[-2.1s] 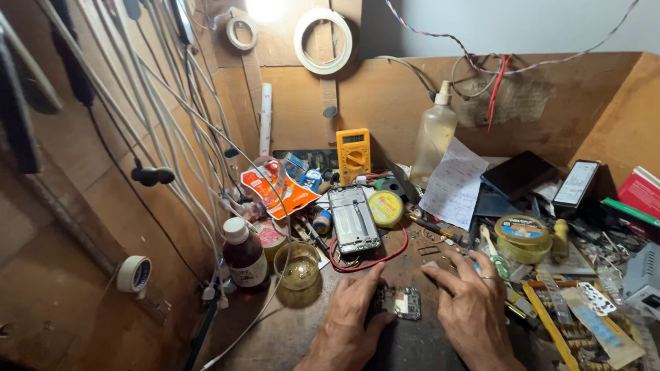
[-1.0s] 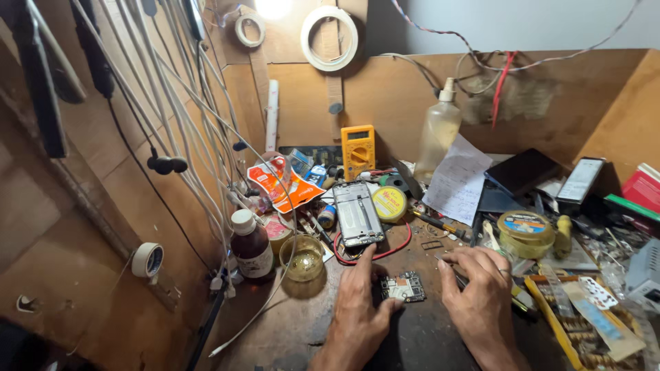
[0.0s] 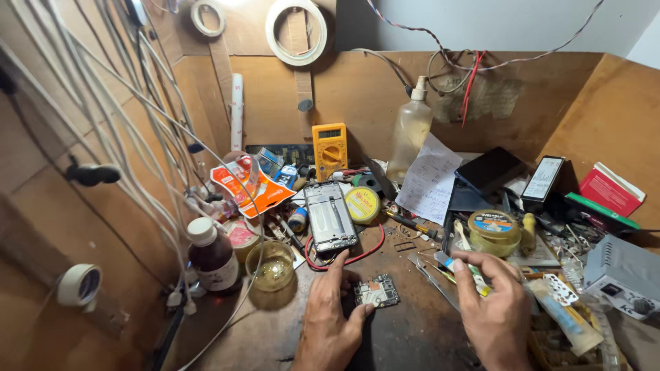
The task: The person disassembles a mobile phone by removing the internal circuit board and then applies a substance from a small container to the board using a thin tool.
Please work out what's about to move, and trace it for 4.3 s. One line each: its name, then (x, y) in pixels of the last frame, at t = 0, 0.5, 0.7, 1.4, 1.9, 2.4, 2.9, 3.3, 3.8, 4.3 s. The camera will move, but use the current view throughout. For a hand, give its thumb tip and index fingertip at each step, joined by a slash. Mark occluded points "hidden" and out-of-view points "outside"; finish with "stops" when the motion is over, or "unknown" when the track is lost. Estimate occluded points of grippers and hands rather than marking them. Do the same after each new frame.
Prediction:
thin yellow and black tool: (412, 225) (412, 225) (412, 225) (404, 218) (398, 232) (415, 229) (500, 210) (499, 202) (509, 212) (502, 184)
round tin lid with blue label: (493, 224) (493, 224) (493, 224) (493, 224) (493, 224) (493, 224) (488, 223) (482, 210) (441, 214) (441, 214)
yellow-green flux container: (494, 242) (494, 242) (494, 242) (494, 242) (494, 242) (494, 242) (494, 242) (494, 242) (495, 236) (481, 194)
left hand: (368, 309)/(345, 252) (365, 304)/(344, 252) (366, 306)/(345, 252) (365, 308)/(344, 256) (341, 290)/(322, 247) (328, 281)/(308, 236) (394, 250)/(390, 217) (374, 247)/(370, 225) (369, 246)/(366, 221) (377, 242)/(376, 226)
right hand: (460, 265)/(462, 255) (450, 269)/(459, 267) (446, 263)/(450, 261) (411, 225)/(416, 219) (402, 235)/(407, 234) (413, 238)/(417, 236) (474, 235)/(512, 221) (464, 223)/(503, 205) (481, 235)/(516, 220) (462, 213)/(506, 186)

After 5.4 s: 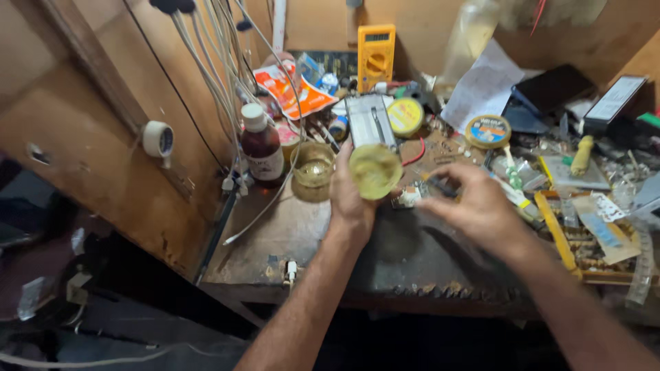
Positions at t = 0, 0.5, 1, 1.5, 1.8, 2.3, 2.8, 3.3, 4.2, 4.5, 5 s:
thin yellow and black tool: (441, 184) (422, 184) (453, 187) (467, 173) (461, 192) (457, 199) (461, 195) (457, 201) (442, 190) (442, 198) (441, 196)
yellow-green flux container: (375, 171) (384, 181) (406, 183) (407, 179) (406, 181) (405, 180) (411, 175) (413, 183) (408, 183) stops
left hand: (345, 145)/(379, 146) (351, 156)/(384, 158) (380, 154)/(410, 157) (382, 159)/(412, 158) (386, 157)/(414, 157) (387, 157)/(417, 158) (385, 144)/(416, 159) (385, 146)/(422, 162) (378, 149)/(416, 165) stops
right hand: (415, 202)/(426, 173) (409, 196)/(413, 173) (441, 202)/(449, 182) (458, 178)/(464, 163) (454, 200)/(451, 184) (438, 202)/(445, 186) (443, 200)/(447, 186) (444, 204)/(444, 190) (431, 192)/(431, 179) (427, 199)/(425, 188) (429, 198)/(427, 187)

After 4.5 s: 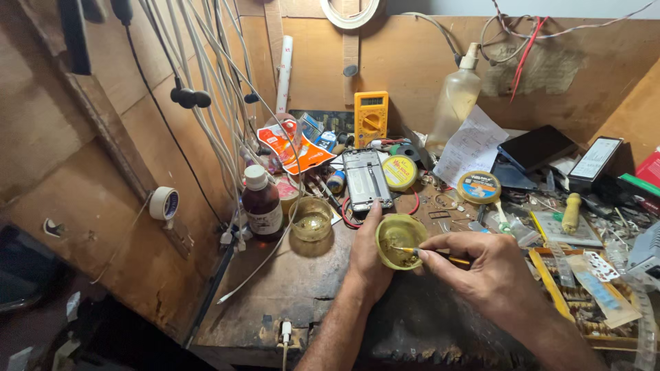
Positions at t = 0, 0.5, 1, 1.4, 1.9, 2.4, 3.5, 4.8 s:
thin yellow and black tool: (438, 256) (437, 253) (434, 259) (451, 237) (457, 240) (462, 251) (457, 260) (458, 261)
yellow-green flux container: (401, 241) (403, 241) (403, 242) (400, 233) (382, 229) (378, 222) (392, 222) (391, 223)
left hand: (373, 203)/(408, 216) (375, 201)/(411, 218) (373, 202)/(408, 216) (361, 203)/(409, 203) (386, 219)/(387, 205) (396, 216)/(393, 212) (407, 209)/(406, 215) (406, 210)/(407, 216)
right hand: (424, 256)/(422, 244) (426, 255)/(424, 243) (429, 260)/(423, 263) (466, 239)/(459, 242) (472, 244)/(472, 247) (462, 247)/(459, 245) (451, 257)/(455, 252) (449, 259)/(455, 251)

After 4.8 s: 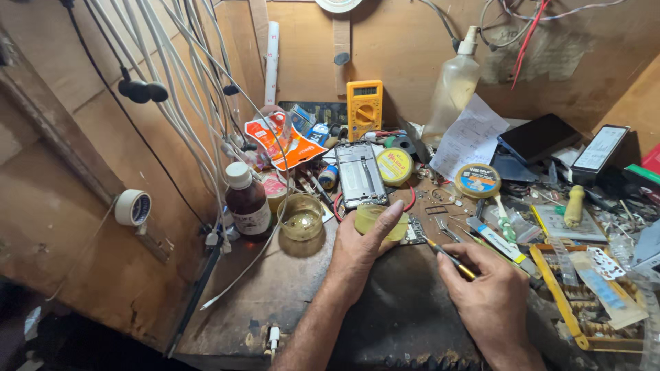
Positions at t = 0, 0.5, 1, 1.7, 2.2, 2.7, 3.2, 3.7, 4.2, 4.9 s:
thin yellow and black tool: (451, 260) (449, 263) (447, 258) (452, 258) (448, 259) (448, 266) (467, 256) (456, 237) (410, 234) (428, 250)
yellow-green flux container: (381, 223) (380, 223) (379, 223) (379, 221) (378, 222) (378, 223) (381, 221) (382, 229) (384, 236) (388, 238)
left hand: (395, 209)/(397, 214) (393, 209)/(395, 214) (392, 208)/(392, 212) (393, 208)/(393, 212) (393, 207)/(393, 212) (393, 209)/(392, 214) (388, 210)/(394, 210) (347, 198)/(387, 201) (359, 203)/(389, 209) (360, 203)/(394, 212)
right hand: (442, 258)/(448, 250) (447, 255)/(452, 253) (450, 250)/(455, 254) (452, 252)/(459, 252) (447, 254)/(452, 253) (445, 267)/(449, 256) (464, 256)/(467, 247) (450, 242)/(450, 226) (396, 237)/(397, 228) (410, 255)/(415, 238)

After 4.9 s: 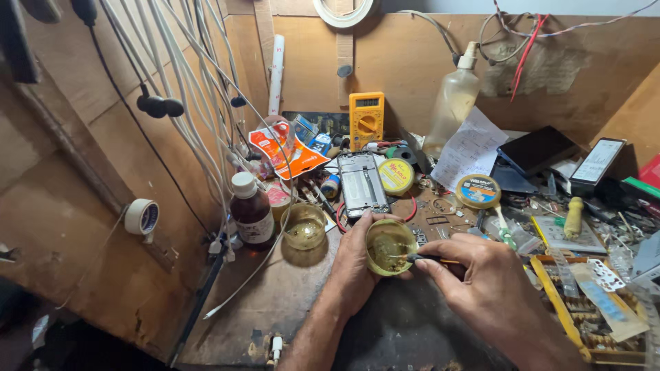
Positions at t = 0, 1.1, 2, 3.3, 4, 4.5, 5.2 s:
thin yellow and black tool: (431, 260) (419, 260) (426, 214) (462, 266) (457, 268) (454, 271) (472, 239)
yellow-green flux container: (391, 247) (388, 250) (396, 199) (393, 217) (391, 216) (391, 213) (395, 211)
left hand: (364, 212)/(397, 222) (361, 213)/(395, 226) (368, 167)/(401, 180) (371, 175)/(383, 200) (369, 174)/(385, 198) (363, 173)/(388, 196) (370, 176)/(399, 184)
right hand: (414, 265)/(418, 248) (414, 267)/(412, 251) (420, 216)/(421, 207) (459, 261)/(468, 264) (454, 271)/(454, 256) (450, 278)/(453, 260) (460, 238)/(461, 223)

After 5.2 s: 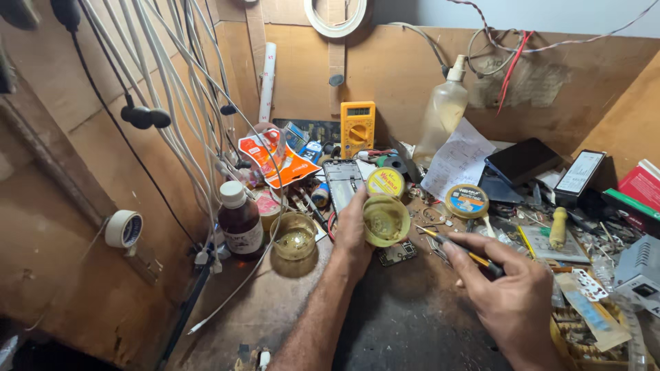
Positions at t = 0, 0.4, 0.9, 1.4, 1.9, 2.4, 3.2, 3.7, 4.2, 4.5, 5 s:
thin yellow and black tool: (462, 251) (417, 220) (420, 231) (430, 232) (423, 238) (415, 240) (394, 245) (402, 239) (397, 239) stops
right hand: (450, 250)/(452, 235) (403, 222)/(403, 212) (411, 232)/(413, 223) (423, 230)/(422, 228) (415, 236)/(415, 232) (414, 249)/(409, 234) (397, 257)/(395, 240) (406, 250)/(406, 234) (399, 252)/(401, 236) stops

